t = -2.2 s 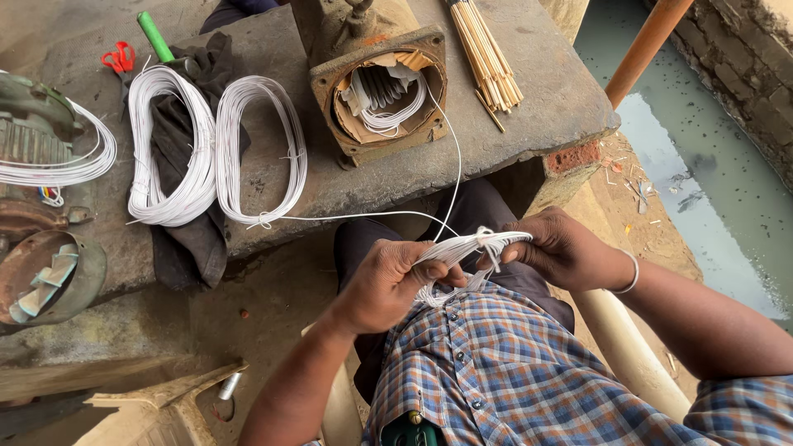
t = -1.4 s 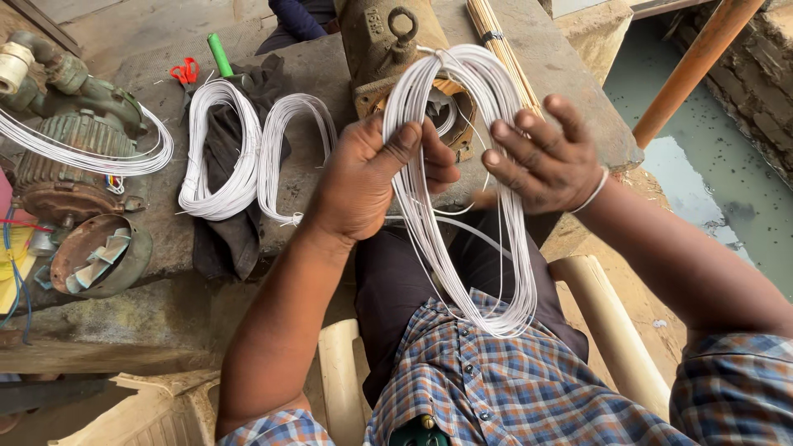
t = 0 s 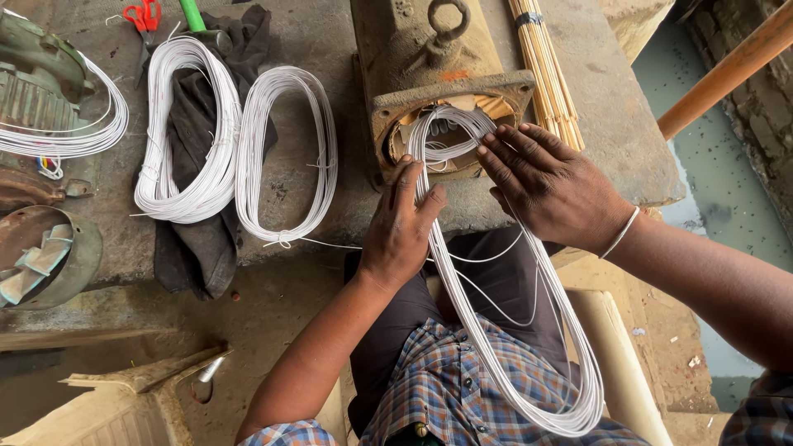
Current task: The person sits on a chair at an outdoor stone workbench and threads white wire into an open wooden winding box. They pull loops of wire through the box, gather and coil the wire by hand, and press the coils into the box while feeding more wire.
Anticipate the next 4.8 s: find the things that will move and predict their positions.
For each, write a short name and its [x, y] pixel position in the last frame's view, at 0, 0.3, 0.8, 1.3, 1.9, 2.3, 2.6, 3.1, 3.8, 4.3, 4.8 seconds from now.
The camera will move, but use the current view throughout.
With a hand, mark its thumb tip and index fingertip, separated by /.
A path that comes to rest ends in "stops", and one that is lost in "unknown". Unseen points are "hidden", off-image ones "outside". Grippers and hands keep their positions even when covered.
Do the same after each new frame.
long white wire coil: [506, 270] [492, 256] [504, 260] [494, 253] [499, 242] [496, 247] [491, 238] [491, 231] [484, 214] [479, 198] [477, 195]
left hand: [437, 207]/[442, 188] [428, 192]/[434, 173] [443, 205]/[446, 190] [463, 210]/[437, 174] [435, 188]/[435, 158] [460, 207]/[432, 187] [448, 196]/[422, 172] [427, 187]/[420, 167] [421, 209]/[419, 188] [429, 202]/[433, 185] [458, 195]/[441, 184]
right hand: [495, 191]/[479, 144] [492, 176]/[477, 132] [505, 191]/[489, 145] [504, 175]/[481, 136] [513, 161]/[490, 141] [515, 178]/[511, 165] [510, 163]/[494, 152] [508, 167]/[486, 145] [502, 190]/[499, 160] [515, 171]/[488, 150] [519, 173]/[506, 145]

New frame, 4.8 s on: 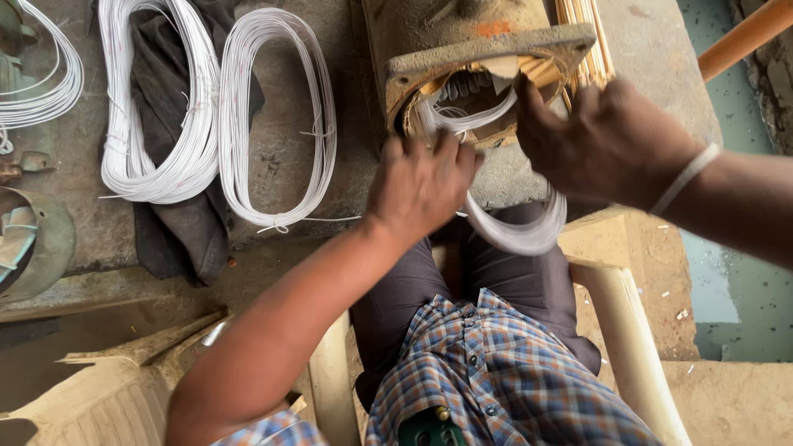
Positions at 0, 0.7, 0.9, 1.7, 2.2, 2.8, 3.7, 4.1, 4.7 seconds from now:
long white wire coil: [496, 167] [493, 160] [487, 146] [477, 128] [475, 124] [449, 107] [460, 107] stops
thin wooden stick: hidden hidden hidden hidden hidden hidden [572, 44] [585, 145] [556, 298]
left hand: [473, 166]/[454, 154] [442, 198]/[446, 161] [442, 171]/[446, 134] [467, 157]/[460, 148] [456, 133]/[448, 117] [444, 147]/[439, 114] [410, 232]/[400, 208] [434, 249]/[438, 231] [483, 248]/[464, 192]
right hand: [545, 142]/[532, 109] [542, 183]/[538, 125] [526, 155]/[523, 94] [515, 163]/[492, 126] [499, 135]/[492, 112] [483, 153]/[470, 129] [572, 112]/[590, 91] [596, 231]/[586, 227] [684, 389]/[662, 376]

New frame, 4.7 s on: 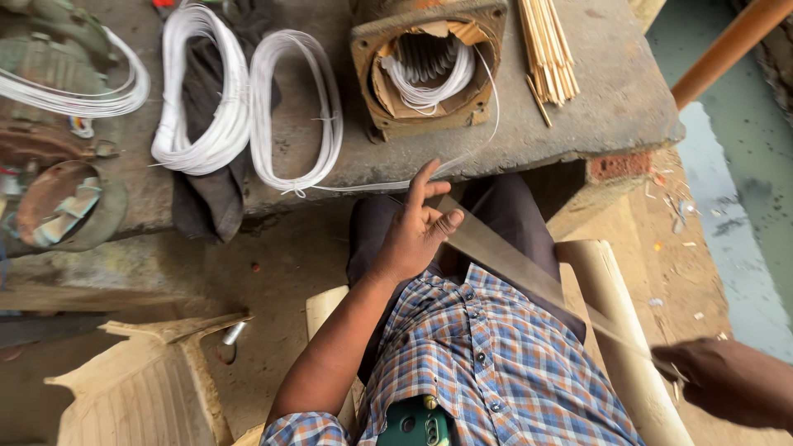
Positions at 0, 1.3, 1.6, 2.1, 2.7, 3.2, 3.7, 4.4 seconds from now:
long white wire coil: [428, 82] [428, 82] [428, 82] [428, 82] [436, 79] [430, 84] [405, 82] [441, 84]
thin wooden stick: [558, 295] [503, 240] [533, 257] [453, 231] [399, 193] [386, 170] [416, 155] [539, 166]
left hand: [464, 219]/[447, 172] [389, 164]/[399, 168] [406, 154]/[418, 159] [375, 151]/[369, 149] [395, 219]/[410, 241] [381, 177]/[396, 200] [400, 214]/[421, 217] [419, 234]/[420, 219]
right hand: [694, 384]/[670, 372] [454, 244]/[441, 169] [451, 196]/[441, 154] [410, 155]/[412, 113] [383, 120]/[392, 79] [373, 101]/[389, 70] [391, 95]/[400, 77] [473, 173]/[482, 167]

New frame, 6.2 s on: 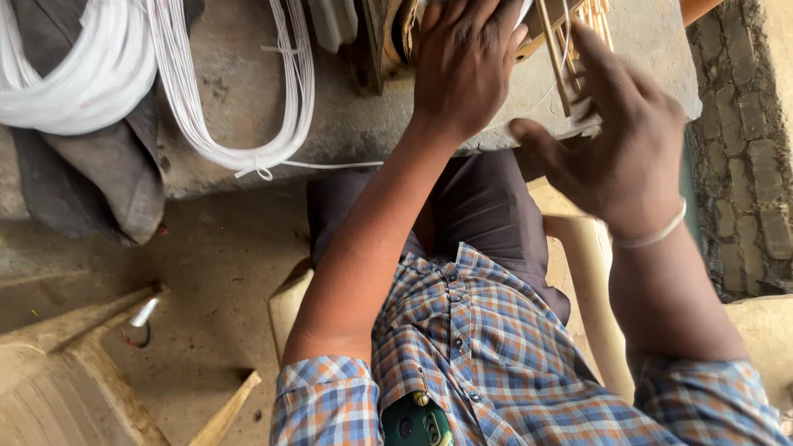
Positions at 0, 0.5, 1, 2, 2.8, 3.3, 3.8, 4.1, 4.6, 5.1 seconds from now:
long white wire coil: hidden hidden hidden [347, 7] [369, 4] [404, 10] [434, 22] [427, 35] [392, 57] [382, 72]

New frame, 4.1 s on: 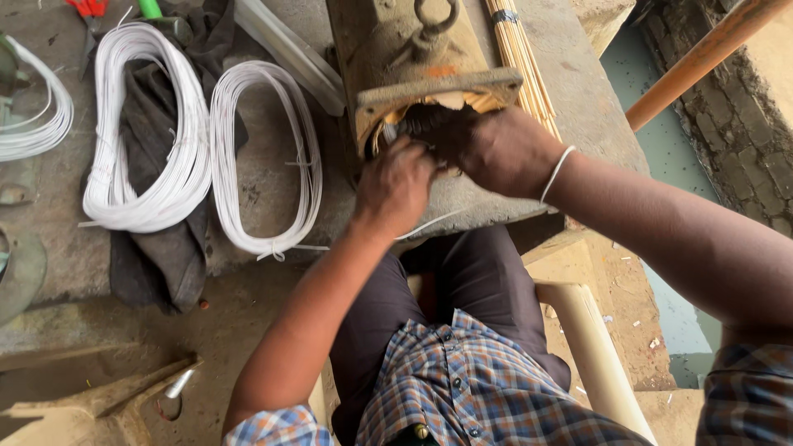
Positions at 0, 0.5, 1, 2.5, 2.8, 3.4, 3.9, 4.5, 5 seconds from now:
long white wire coil: [415, 139] [391, 155] [384, 165] [416, 146] [430, 138] [425, 133] [421, 113] [410, 98] [403, 103]
left hand: [431, 168]/[428, 170] [410, 183]/[405, 171] [409, 183]/[403, 187] [432, 176]/[430, 171] [439, 150]/[436, 137] [425, 170]/[414, 162] [428, 150]/[420, 145] [413, 116]/[413, 105] [390, 122]/[347, 132]
right hand: [452, 159]/[434, 144] [431, 185]/[425, 169] [425, 190]/[425, 175] [452, 181]/[442, 160] [511, 169]/[505, 151] [453, 165]/[445, 136] [445, 140]/[450, 135] [442, 85]/[474, 79] [428, 90]/[463, 80]

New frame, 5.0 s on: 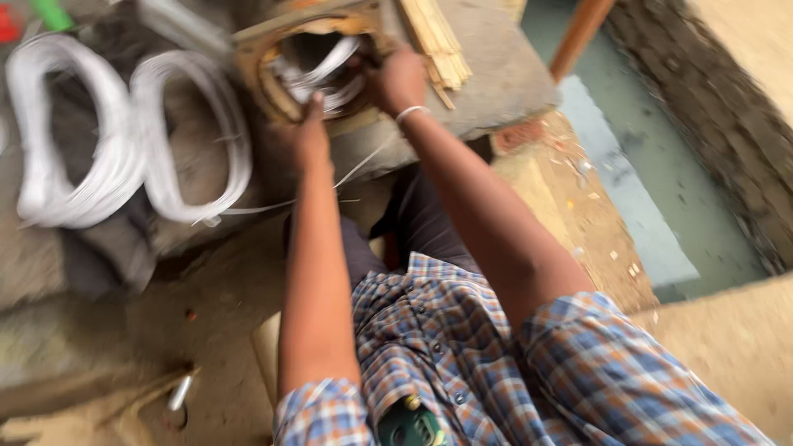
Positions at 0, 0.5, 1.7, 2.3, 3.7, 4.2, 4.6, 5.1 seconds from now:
long white wire coil: [322, 68] [330, 63] [329, 76] hidden [335, 78] stops
thick white wire coil: [74, 131] [74, 131] [74, 131] [74, 131] [74, 131] [74, 131] [74, 125] [75, 107]
left hand: [318, 91]/[282, 110] [321, 84]/[266, 98] [357, 102]/[342, 89] [338, 37]/[333, 38] [396, 209]/[352, 182] [538, 301]/[538, 266] [130, 152]/[103, 141] [95, 156]/[76, 171]
right hand: [340, 50]/[373, 35] [352, 55]/[385, 22] [379, 102]/[368, 76] [358, 71]/[381, 61] [428, 117]/[440, 94] [449, 188]/[447, 181] [452, 200]/[450, 194] [448, 206]/[446, 198]

